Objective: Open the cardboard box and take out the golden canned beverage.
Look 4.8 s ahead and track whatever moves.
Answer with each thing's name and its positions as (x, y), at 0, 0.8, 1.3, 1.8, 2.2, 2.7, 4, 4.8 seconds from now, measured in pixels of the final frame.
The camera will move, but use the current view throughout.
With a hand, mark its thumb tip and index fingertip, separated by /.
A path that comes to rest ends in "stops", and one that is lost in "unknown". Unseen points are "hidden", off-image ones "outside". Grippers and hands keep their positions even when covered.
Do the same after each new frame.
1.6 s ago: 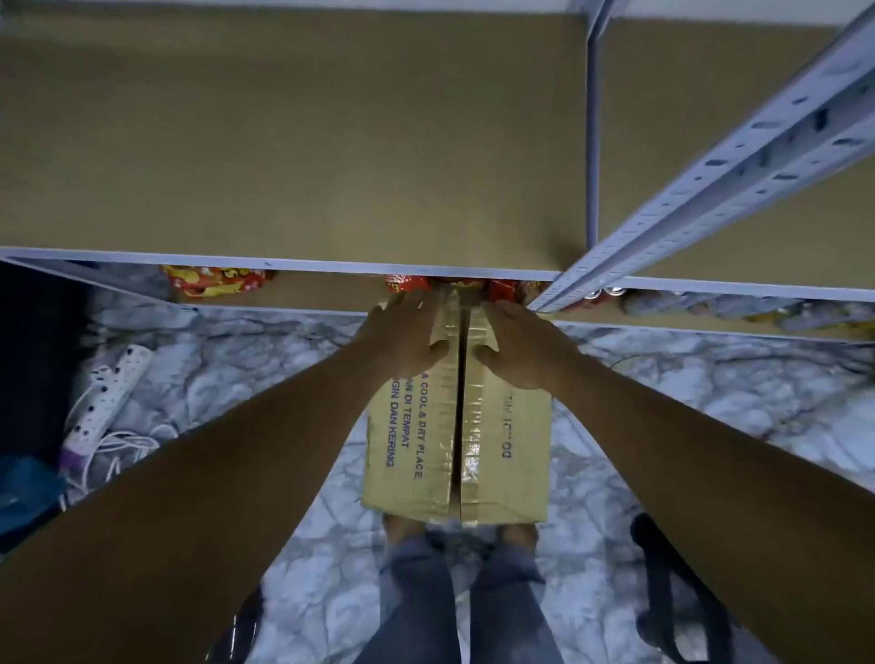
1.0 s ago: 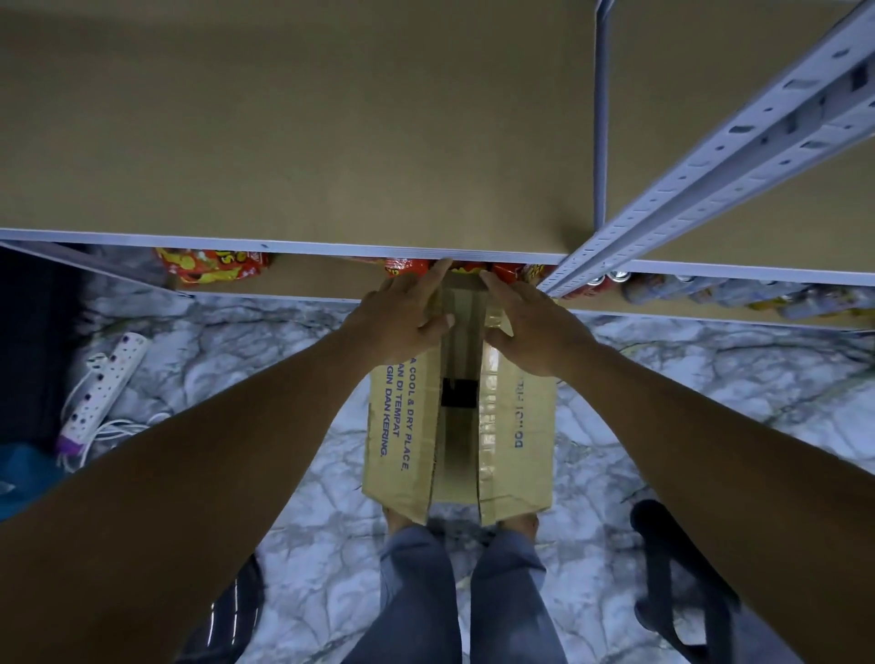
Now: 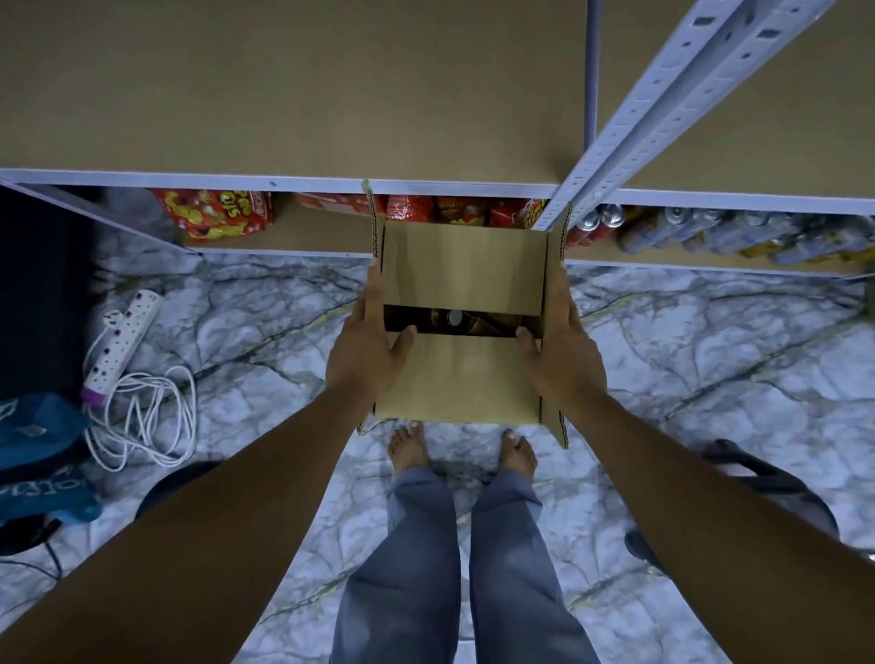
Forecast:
brown cardboard box of drinks: (462, 324) (464, 322) (462, 322) (465, 326) (524, 379) (695, 440) outside (826, 395)
left hand: (411, 324)/(371, 260) (355, 332)/(335, 261) (349, 329)/(316, 262) (352, 322)/(331, 250) (410, 342)/(419, 263) (583, 364)/(627, 285) (846, 316)/outside (798, 319)/(858, 300)
right hand: (525, 329)/(559, 266) (580, 351)/(615, 273) (580, 349)/(611, 275) (590, 350)/(614, 274) (650, 421)/(690, 343) (811, 524)/outside (873, 519)/outside (808, 482)/outside

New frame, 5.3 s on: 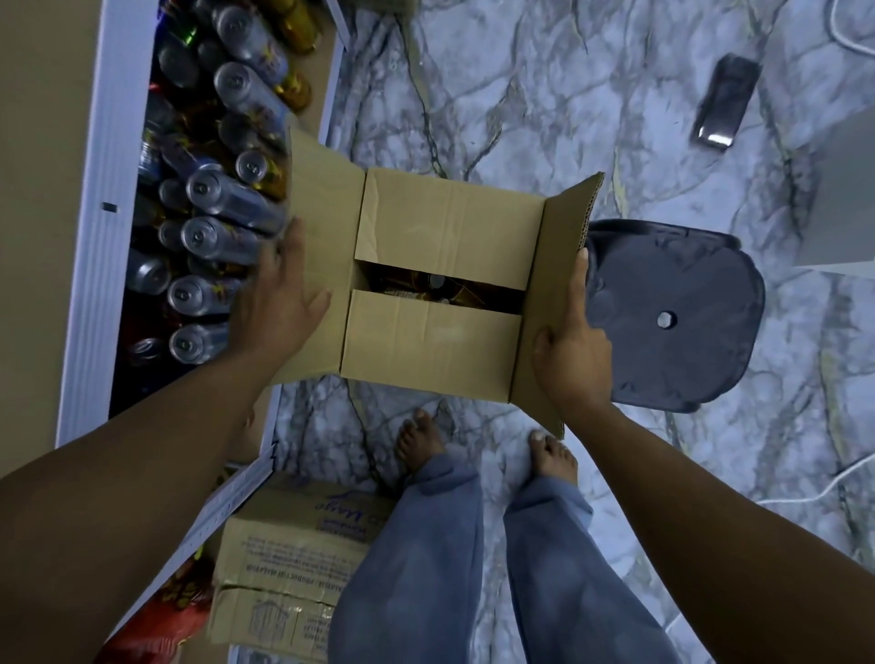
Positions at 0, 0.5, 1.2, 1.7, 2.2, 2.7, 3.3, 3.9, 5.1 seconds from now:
brown cardboard box of drinks: (440, 288) (444, 287) (435, 286) (370, 274) (359, 274) (365, 273) (365, 275) stops
left hand: (329, 294)/(296, 220) (372, 255)/(334, 209) (355, 251)/(347, 213) (292, 239)/(282, 201) (282, 239)/(254, 204) (293, 245)/(260, 211) (296, 249)/(238, 222) (315, 333)/(242, 337) (299, 284)/(279, 276)
right hand: (562, 336)/(595, 258) (552, 294)/(607, 223) (554, 294)/(608, 228) (481, 278)/(526, 213) (472, 281)/(518, 219) (421, 286)/(467, 225) (434, 293)/(461, 217) (423, 276)/(432, 198) (341, 259)/(288, 243)

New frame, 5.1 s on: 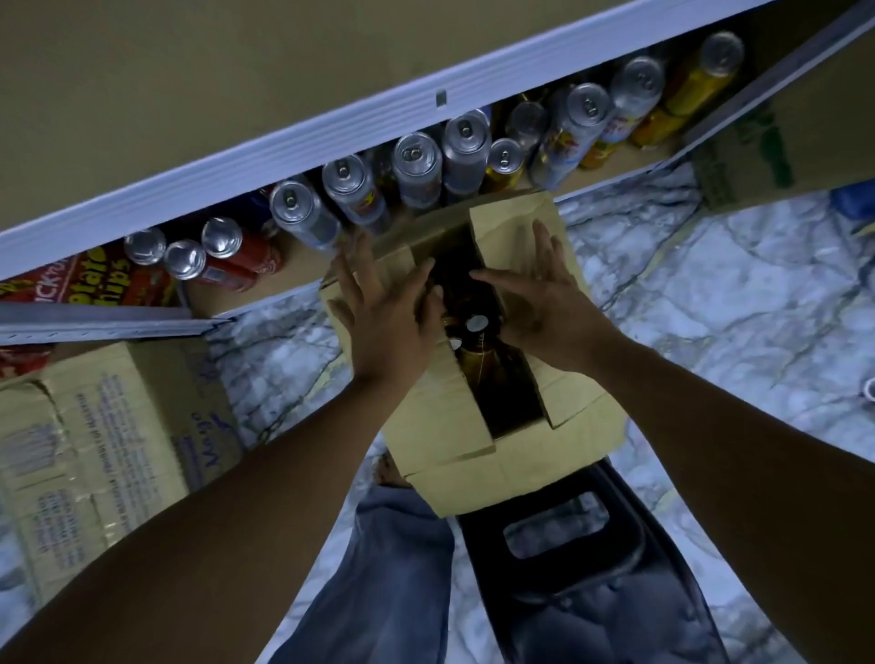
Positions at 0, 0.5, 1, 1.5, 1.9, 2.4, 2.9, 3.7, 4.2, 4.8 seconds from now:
brown cardboard box of drinks: (476, 349) (500, 367) (484, 358) (480, 356) (474, 346) (470, 341) stops
golden Oatside bottle: hidden (412, 319) (412, 319) (412, 319) (412, 319) (412, 319) (408, 306) (402, 295) (407, 309) (422, 304)
golden Oatside bottle: hidden (496, 276) (496, 276) (496, 276) (496, 276) (496, 276) (487, 267) (490, 250) (509, 267) (502, 269)
left hand: (437, 293)/(430, 264) (437, 310)/(370, 269) (362, 360)/(298, 349) (404, 370)/(336, 343) (392, 352)/(327, 322) (390, 331)/(320, 298) (430, 322)/(398, 255) (413, 293)/(383, 241) (416, 296)/(375, 257) (433, 290)/(399, 254)
right hand: (492, 325)/(475, 261) (530, 305)/(541, 237) (582, 309)/(606, 252) (548, 315)/(582, 250) (537, 308)/(576, 243) (524, 295)/(560, 226) (481, 305)/(475, 234) (494, 266)/(494, 205) (503, 271)/(529, 189) (481, 277)/(495, 224)

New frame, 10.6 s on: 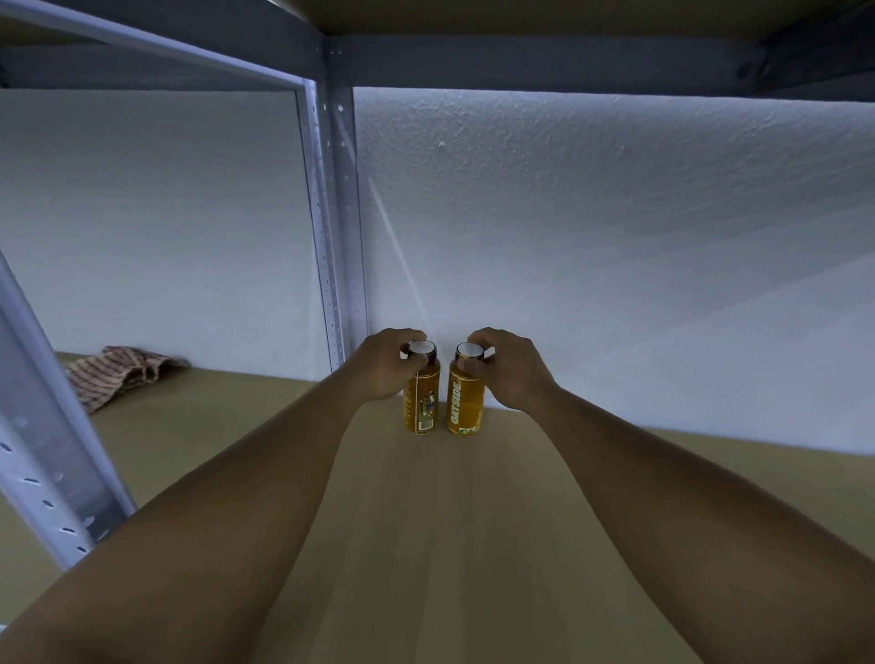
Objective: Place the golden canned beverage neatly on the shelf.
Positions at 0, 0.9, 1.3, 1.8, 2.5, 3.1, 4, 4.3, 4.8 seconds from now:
left hand: (424, 350)/(424, 335) (432, 352)/(430, 329) (435, 350)/(431, 334) (445, 349)/(426, 329) (443, 379)/(428, 326) (426, 387)/(416, 335) (441, 475)/(432, 466) (494, 587)/(481, 581) outside
right hand: (460, 357)/(468, 345) (469, 357)/(469, 344) (468, 358)/(469, 341) (467, 357)/(469, 340) (459, 367)/(469, 331) (458, 389)/(471, 337) (481, 497)/(482, 476) (504, 598)/(522, 594) outside

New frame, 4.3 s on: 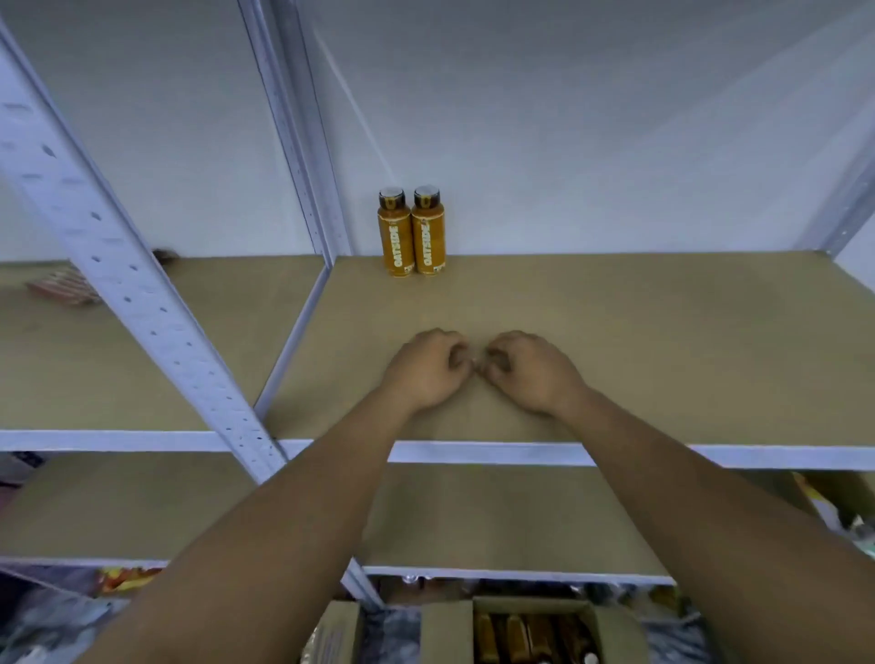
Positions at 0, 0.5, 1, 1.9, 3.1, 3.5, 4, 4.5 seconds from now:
golden Oatside bottle: (517, 639) (517, 639) (517, 639) (523, 651) (520, 637) (519, 635) (521, 636) (546, 646)
golden Oatside bottle: (541, 639) (541, 639) (541, 639) (545, 650) (541, 637) (542, 637) (551, 637) (600, 650)
left hand: (469, 363)/(459, 364) (545, 524)/(537, 497) outside/(542, 636) outside/(523, 640) (523, 626)/(519, 609) (522, 640)/(517, 609) (530, 638)/(517, 601) (562, 641)/(541, 593)
right hand: (475, 361)/(491, 369) (611, 540)/(609, 523) (599, 657)/(600, 646) outside/(547, 648) (540, 628)/(543, 615) (539, 642)/(541, 611) (544, 641)/(550, 608) (588, 648)/(591, 601)

